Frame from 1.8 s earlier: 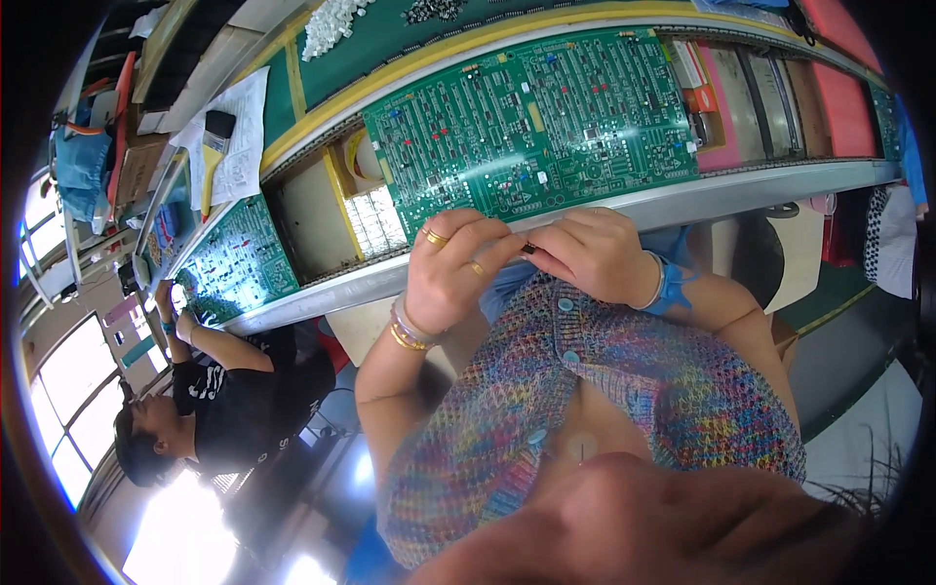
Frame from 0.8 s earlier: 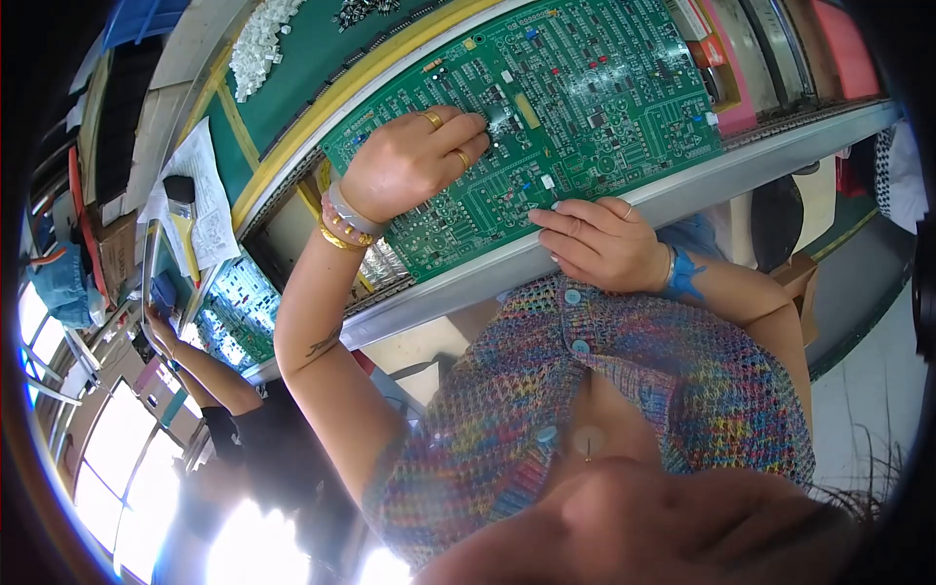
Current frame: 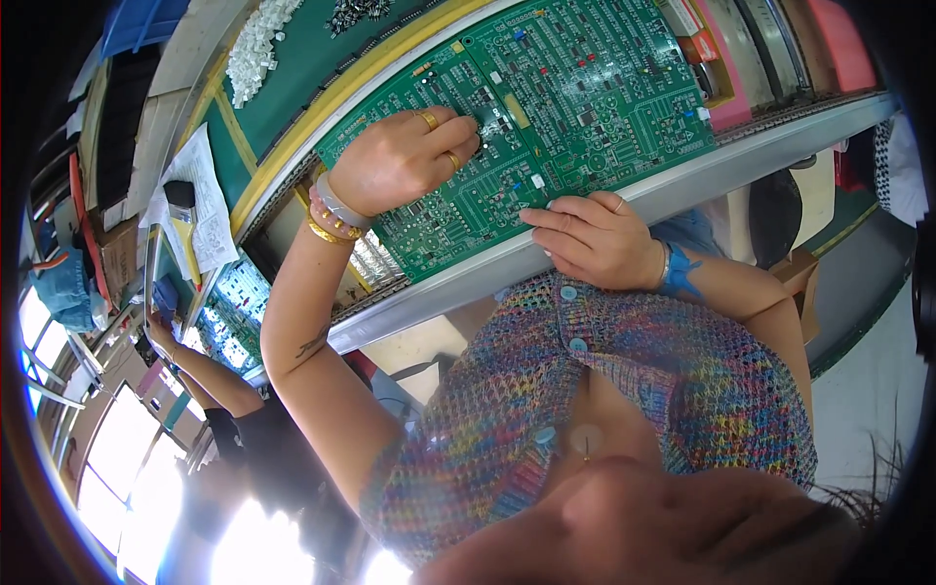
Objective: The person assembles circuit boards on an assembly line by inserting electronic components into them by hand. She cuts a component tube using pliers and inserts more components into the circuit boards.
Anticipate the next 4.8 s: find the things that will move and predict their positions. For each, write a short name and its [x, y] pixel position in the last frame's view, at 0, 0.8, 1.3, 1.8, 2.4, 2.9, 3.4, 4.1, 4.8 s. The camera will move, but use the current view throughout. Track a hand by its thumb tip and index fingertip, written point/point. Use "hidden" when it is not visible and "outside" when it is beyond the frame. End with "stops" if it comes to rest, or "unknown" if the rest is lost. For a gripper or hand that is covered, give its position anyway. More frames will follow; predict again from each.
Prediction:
handful of small green capacitors: hidden hidden hidden hidden hidden hidden hidden [606, 215] [610, 187]
left hand: [447, 160]/[473, 140] [444, 159]/[464, 117] outside outside [406, 259]/[383, 247] [412, 256]/[393, 246] [433, 241]/[442, 202] [597, 171]/[630, 160] [604, 156]/[624, 137]
right hand: [558, 252]/[545, 238] [558, 248]/[544, 233] [559, 244]/[537, 224] [555, 238]/[536, 214] unknown

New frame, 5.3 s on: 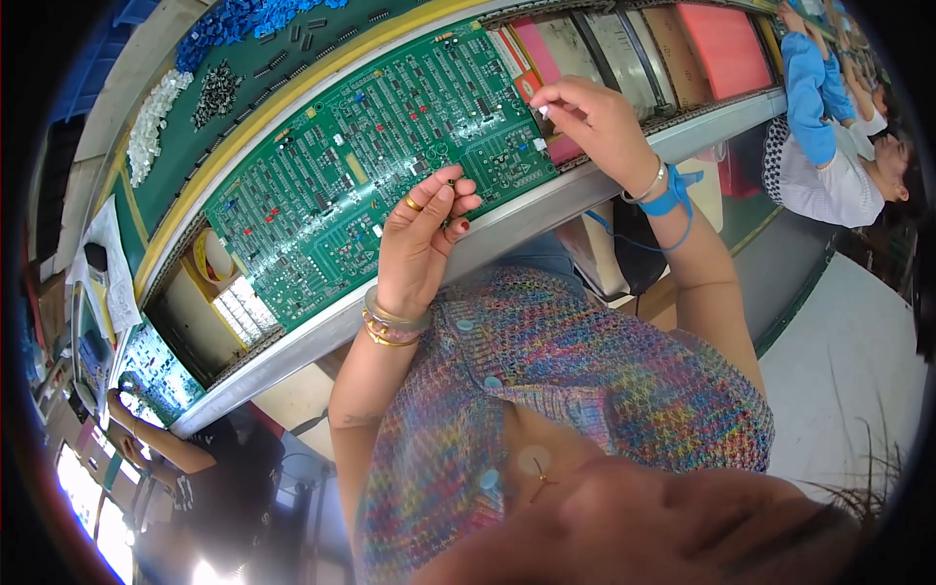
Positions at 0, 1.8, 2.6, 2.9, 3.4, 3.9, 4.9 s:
handful of small green capacitors: [446, 219] [481, 265] [454, 271] [446, 275] [349, 274] [352, 262] [363, 258]
left hand: [439, 188]/[457, 172] [474, 239]/[499, 226] [435, 232]/[472, 268] [424, 249]/[458, 289] [334, 249]/[351, 231] [339, 230]/[362, 212] [361, 236]/[377, 226]
right hand: [548, 112]/[540, 101] [521, 196]/[521, 184] [514, 198]/[503, 185] [462, 261]/[447, 246] [440, 183]/[431, 179] [358, 86]/[364, 76] [365, 192]/[357, 178]

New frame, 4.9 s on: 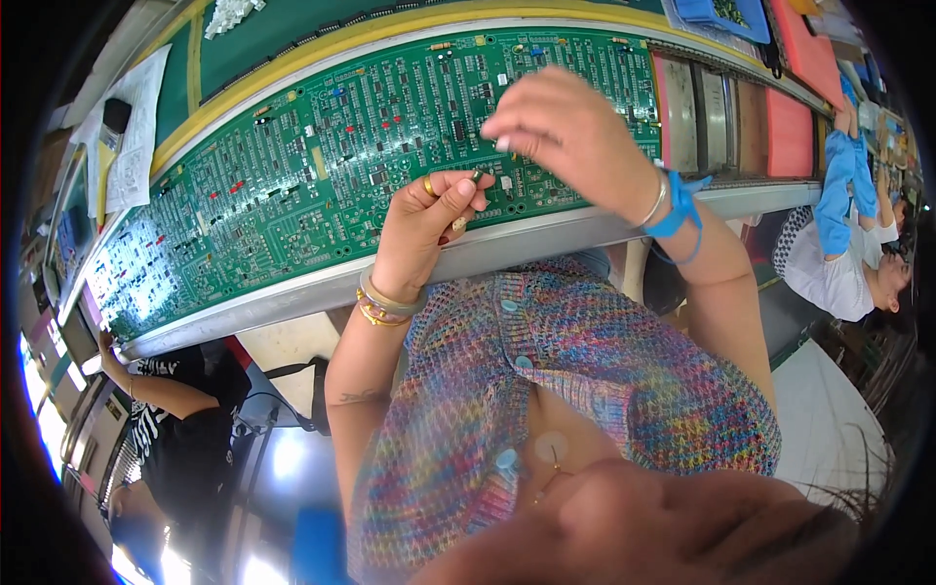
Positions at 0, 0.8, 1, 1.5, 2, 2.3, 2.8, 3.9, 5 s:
green circuit board: [483, 117] [483, 117] [483, 117] [483, 117] [483, 117] [483, 117] [483, 117] [483, 117] [529, 157]
handful of small green capacitors: [461, 205] [442, 221] [448, 217] [451, 216] [468, 267] [477, 285] [472, 277] [417, 264] hidden
small green capacitor: hidden hidden hidden hidden [482, 234] [481, 197] [484, 195] hidden hidden
left hand: [469, 182]/[486, 178] [442, 174]/[473, 166] [460, 174]/[484, 163] [464, 178]/[490, 188] [463, 231]/[491, 252] [460, 254]/[489, 245] [449, 244]/[485, 238] [410, 232]/[433, 211] [415, 244]/[403, 198]
right hand: [507, 140]/[503, 124] [511, 135]/[513, 124] [512, 135]/[515, 126] [508, 146]/[502, 132] [494, 234]/[488, 220] [494, 198]/[488, 188] [499, 198]/[488, 187] [391, 77]/[388, 66] [379, 118]/[362, 109]

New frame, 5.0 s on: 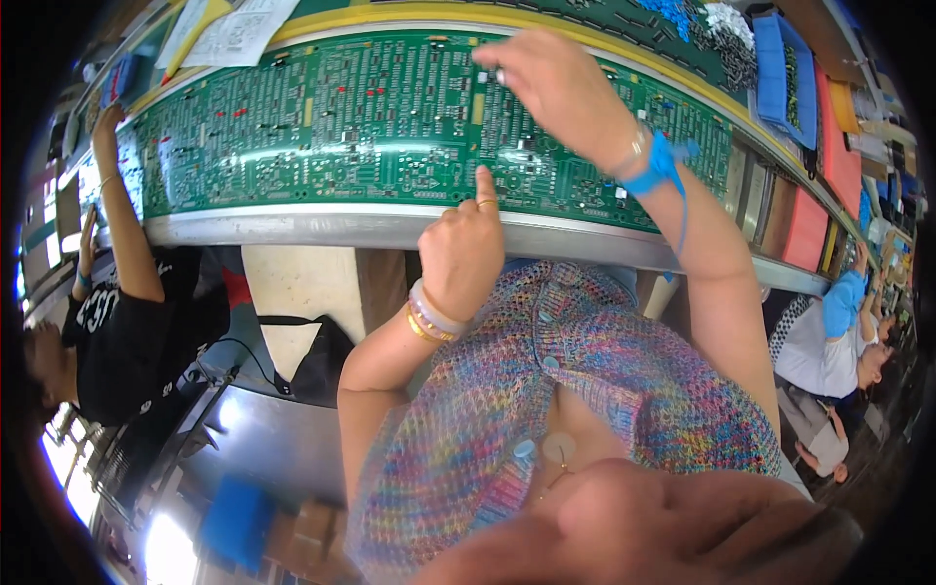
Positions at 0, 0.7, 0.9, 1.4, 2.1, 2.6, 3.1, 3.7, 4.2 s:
green circuit board: [600, 170] [702, 158] [740, 175] [766, 204] stops
green circuit board: [309, 123] [260, 141] [260, 135] [438, 112] [589, 136] stops
handful of small green capacitors: hidden hidden hidden hidden hidden [603, 160] hidden hidden [627, 207]
left hand: [474, 219]/[476, 175] [230, 182]/[229, 175] [222, 189]/[223, 188] [315, 207]/[300, 179] [471, 154]/[490, 153] [603, 135]/[621, 130] [616, 161]/[642, 169] [615, 190]/[641, 195] [620, 180]/[651, 178]
right hand: [495, 92]/[483, 79] [607, 181]/[592, 171] [677, 196]/[667, 184] [759, 128]/[763, 112] [727, 53]/[727, 62] [743, 50]/[744, 71] [603, 193]/[619, 188] [629, 232]/[625, 215] [640, 229]/[647, 208]

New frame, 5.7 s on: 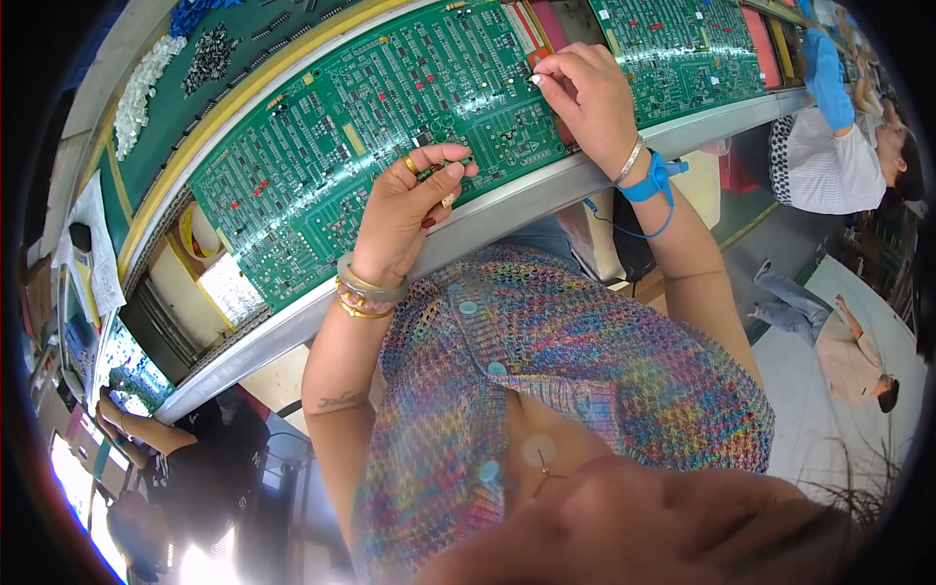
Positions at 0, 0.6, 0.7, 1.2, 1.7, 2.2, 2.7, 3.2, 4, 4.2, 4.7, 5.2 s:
handful of small green capacitors: [434, 197] [434, 201] [433, 199] [462, 247] [470, 260] [462, 257] [394, 242] [343, 235] [349, 232] [342, 248] [327, 255] [331, 248]
left hand: [456, 163]/[466, 152] [449, 158]/[464, 155] [446, 156]/[462, 155] [470, 209]/[494, 212] [474, 239]/[492, 223] [457, 225]/[478, 230] [372, 204]/[403, 185] [319, 195]/[357, 191] [342, 190]/[359, 163] [335, 208]/[350, 163] [308, 216]/[335, 191] [324, 210]/[336, 199]
right hand: [543, 82]/[547, 75] [533, 83]/[538, 75] [534, 91]/[534, 74] [533, 175]/[527, 158] [528, 156]/[522, 148] [528, 167]/[507, 155] [406, 173]/[399, 156] [356, 58]/[364, 49] [356, 67]/[361, 57] [347, 136]/[338, 124] [383, 160]/[374, 149] [377, 150]/[374, 141]

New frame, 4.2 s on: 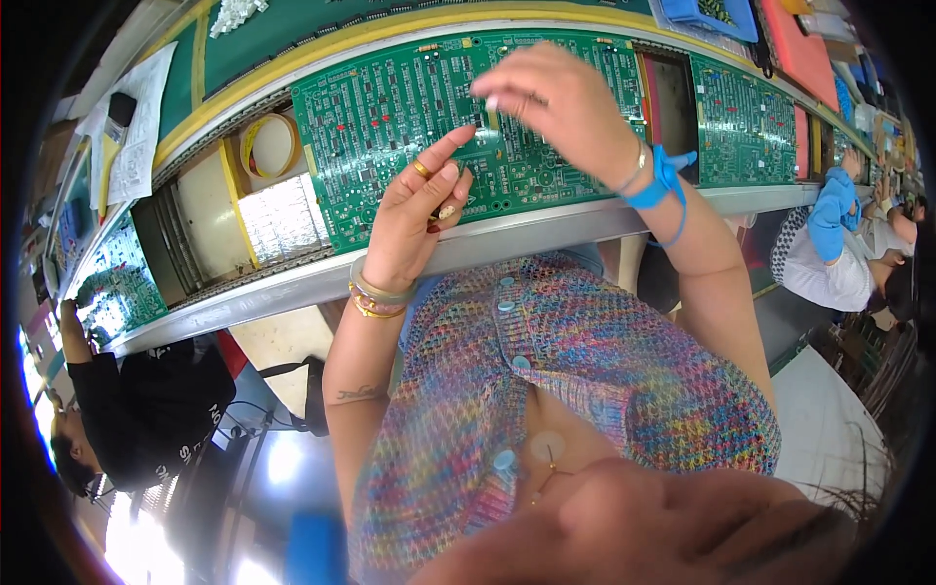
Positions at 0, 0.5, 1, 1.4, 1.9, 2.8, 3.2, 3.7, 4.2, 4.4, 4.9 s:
handful of small green capacitors: [440, 209] [417, 211] [422, 206] [425, 204] [454, 264] [428, 301] [429, 295] [427, 289] [369, 252] [356, 246] hidden
small green capacitor: hidden hidden hidden hidden hidden hidden [432, 256] [441, 248] [353, 88] [338, 85] [347, 78]
left hand: [453, 168]/[473, 134] [416, 167]/[446, 154] [431, 167]/[443, 162] [444, 172]/[451, 160] [448, 233]/[461, 225] [416, 269]/[443, 246] [428, 262]/[445, 232] [431, 257]/[451, 254] [357, 214]/[381, 185] [347, 202]/[378, 184] [388, 209]/[403, 196]
right hand: [494, 108]/[488, 94] [508, 142]/[503, 129] [497, 133]/[499, 123] [494, 138]/[490, 127] [478, 229]/[479, 216] [472, 196]/[462, 188] [472, 200]/[462, 190] [460, 233]/[451, 221] [361, 90]/[363, 80] [347, 80]/[349, 71] [358, 79]/[356, 70]

